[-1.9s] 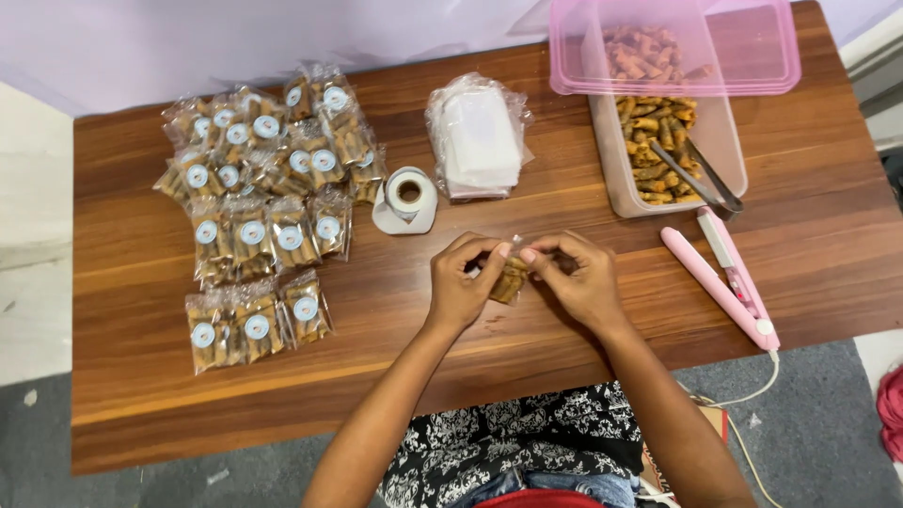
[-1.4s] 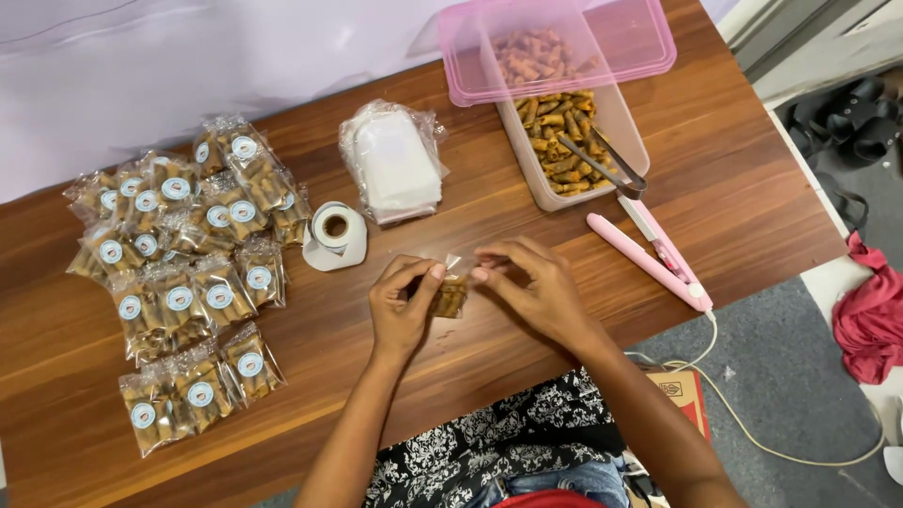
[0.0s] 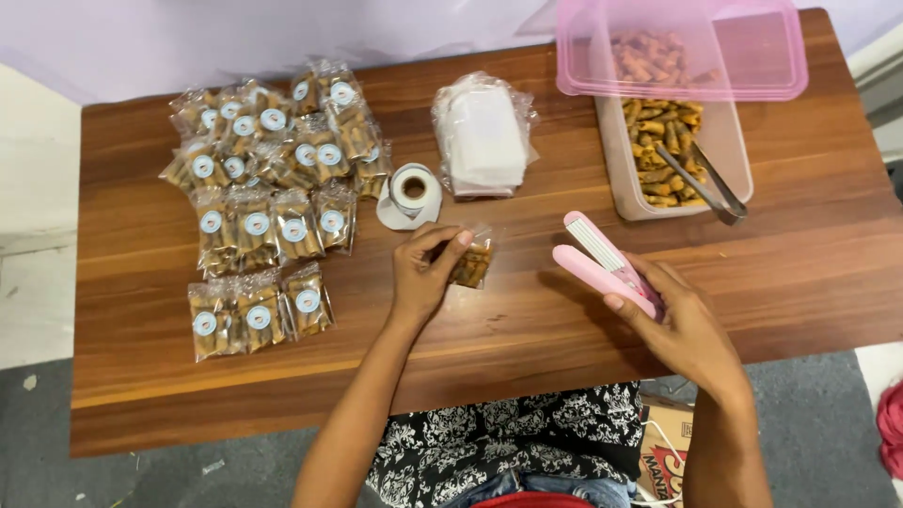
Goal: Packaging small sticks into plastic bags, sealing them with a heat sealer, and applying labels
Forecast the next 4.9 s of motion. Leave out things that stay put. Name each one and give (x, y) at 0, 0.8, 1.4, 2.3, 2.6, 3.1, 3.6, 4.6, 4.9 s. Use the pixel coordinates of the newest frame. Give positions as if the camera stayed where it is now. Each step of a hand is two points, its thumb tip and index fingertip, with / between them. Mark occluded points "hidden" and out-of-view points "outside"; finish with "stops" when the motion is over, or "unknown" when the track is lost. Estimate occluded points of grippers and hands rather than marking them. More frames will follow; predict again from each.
pink heat sealer: (614, 274) (537, 263) (535, 264) (533, 265) (549, 250) (590, 249) stops
left hand: (470, 235)/(470, 229) (474, 242)/(474, 233) (474, 247)/(477, 243) (476, 246)/(479, 238) (475, 245)/(478, 239) (470, 243)/(470, 238) (489, 259)/(482, 239) (500, 261)/(495, 245) (492, 257)/(488, 241)
right hand: (607, 301)/(614, 252) (534, 283)/(546, 259) (532, 284)/(544, 265) (535, 282)/(542, 267) (550, 273)/(560, 249) (583, 268)/(624, 245) (491, 271)/(499, 239) (570, 253)/(595, 229) (578, 267)/(622, 227)

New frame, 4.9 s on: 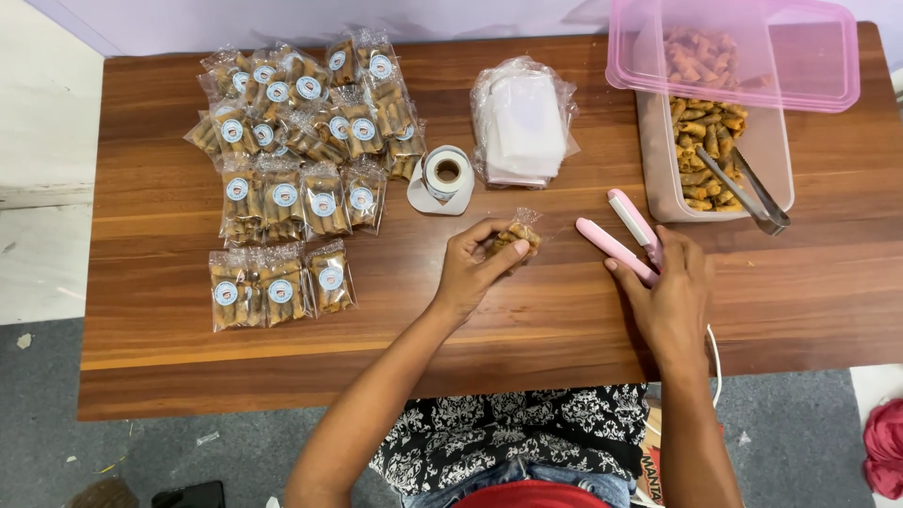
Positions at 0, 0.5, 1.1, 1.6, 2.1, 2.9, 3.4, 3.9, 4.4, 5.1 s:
clear bag of snack sticks: (515, 238) (510, 232) (503, 237) (506, 238) (508, 240) (511, 243) (511, 248) (511, 249) (522, 245) (524, 257)
pink heat sealer: (631, 247) (631, 243) (573, 255) (572, 255) (572, 255) (565, 259) (560, 255) (561, 255) (640, 277) (745, 289)
left hand: (533, 245)/(528, 228) (521, 239)/(511, 215) (528, 243)/(520, 225) (529, 249)/(523, 230) (533, 251)/(526, 232) (535, 253)/(528, 233) (533, 258)/(527, 240) (532, 257)/(527, 243) (529, 255)/(526, 229) (524, 249)/(516, 230)
right hand: (611, 263)/(659, 226) (621, 266)/(649, 229) (581, 286)/(580, 243) (581, 281)/(580, 251) (584, 280)/(581, 253) (577, 278)/(573, 247) (574, 275)/(570, 248) (573, 272)/(571, 250) (642, 311)/(659, 264) (738, 315)/(773, 286)

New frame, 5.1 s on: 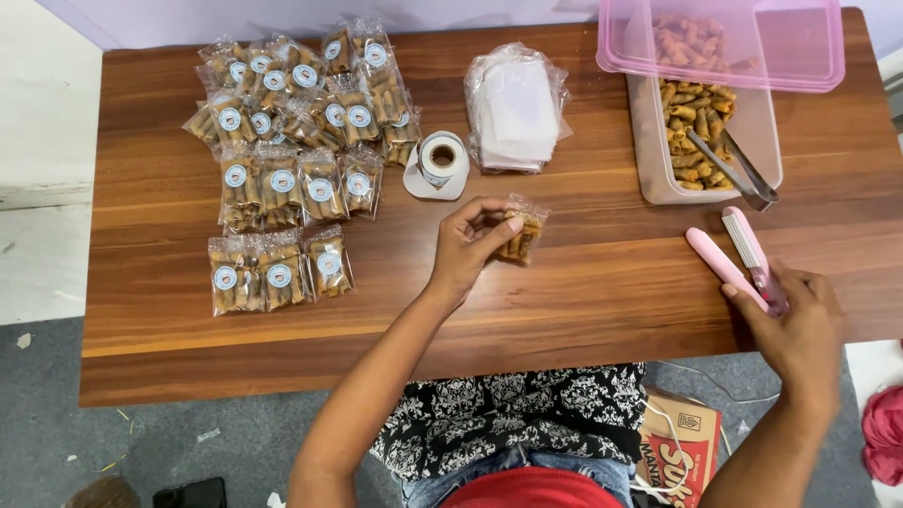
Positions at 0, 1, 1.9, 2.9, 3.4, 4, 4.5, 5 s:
clear bag of snack sticks: (519, 233) (487, 243) (487, 250) stops
pink heat sealer: (738, 265) (752, 281) stops
roll of round labels: (442, 158) (442, 158) (442, 158) (432, 175) (463, 172) (455, 174) stops
left hand: (519, 226)/(512, 208) (471, 230)/(466, 216) (447, 191)/(431, 179) (449, 197)/(431, 175) (463, 197)/(451, 185) (450, 180)/(447, 178) stops
right hand: (732, 291)/(766, 262) (500, 259)/(509, 226) (498, 197)/(496, 179) (466, 191)/(457, 173) (466, 186)/(476, 147) (460, 194)/(460, 170) (462, 190)/(462, 177) (465, 192)/(466, 182)

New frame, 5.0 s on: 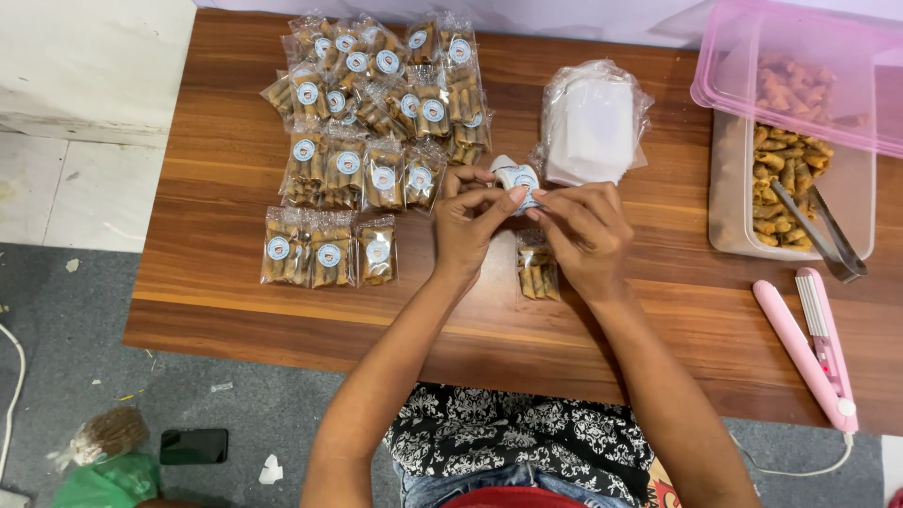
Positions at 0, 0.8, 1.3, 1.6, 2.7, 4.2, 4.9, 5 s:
clear bag of snack sticks: (538, 268) (538, 268) (538, 268) (538, 268) (540, 270) (537, 255) (546, 254) (549, 253)
roll of round labels: (518, 188) (492, 165) (503, 173) stops
round blue label sticker: (525, 188) (562, 204) (573, 189) (575, 218) (538, 268) (535, 258) (543, 256) (549, 257)
left hand: (520, 191)/(513, 195) (507, 184)/(497, 179) (514, 198)/(514, 180) (506, 205)/(501, 183) (529, 265)/(516, 250) (538, 256)/(519, 214) (546, 269)/(531, 228) (547, 266)/(537, 230)
right hand: (535, 209)/(540, 199) (570, 208)/(576, 205) (580, 195)/(587, 186) (579, 220)/(595, 208) (549, 270)/(546, 257) (563, 251)/(574, 222) (549, 271)/(564, 221) (558, 261)/(572, 224)

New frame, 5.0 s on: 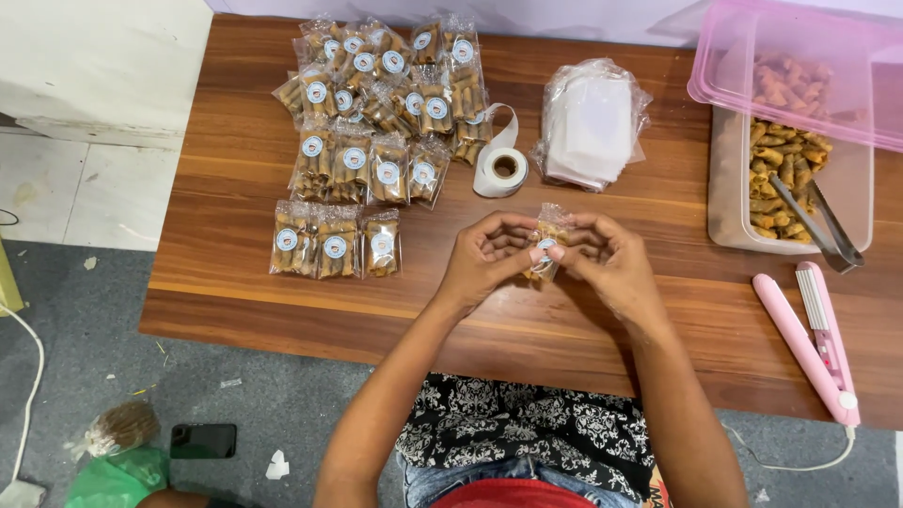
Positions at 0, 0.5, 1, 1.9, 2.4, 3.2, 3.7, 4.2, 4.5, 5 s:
clear bag of snack sticks: (546, 246) (548, 242) (518, 230) (377, 248) stops
round blue label sticker: (546, 250) (546, 248) (521, 233) (380, 244) stops
left hand: (543, 257)/(534, 223) (539, 254)/(530, 221) (489, 254)/(477, 229) (355, 310)/(348, 299) (360, 304)/(356, 290) (490, 259)/(495, 254) (570, 194)/(582, 185) (609, 173)/(614, 188) (605, 171)/(613, 187) (612, 180)/(602, 169)
right hand: (554, 253)/(568, 217) (566, 244)/(574, 212) (523, 245)/(537, 199) (373, 258)/(387, 223) (366, 259)/(382, 224) (536, 228)/(539, 208) (672, 157)/(674, 151) (654, 147)/(653, 150) (652, 145)/(649, 148) (659, 169)/(646, 171)

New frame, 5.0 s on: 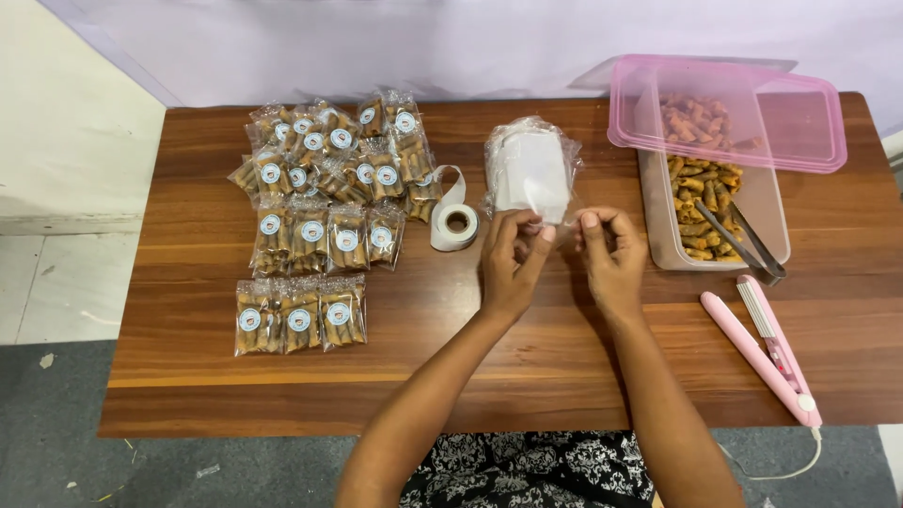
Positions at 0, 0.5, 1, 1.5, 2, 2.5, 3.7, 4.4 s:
empty clear plastic bag: (555, 223) (559, 239) (564, 244) (568, 240) (566, 249) (568, 253) (567, 237) (560, 243)
left hand: (548, 229)/(538, 219) (551, 229)/(549, 228) (569, 244)/(565, 242) (560, 236)/(557, 228) (562, 239)/(557, 231) (571, 247)/(563, 238) (549, 233)/(545, 233) (540, 238)/(538, 243)
right hand: (589, 212)/(580, 215) (572, 224)/(569, 205) (569, 229)/(578, 205) (565, 233)/(582, 211) (569, 229)/(584, 202) (570, 229)/(593, 200) (596, 215)/(589, 221) (577, 237)/(576, 242)

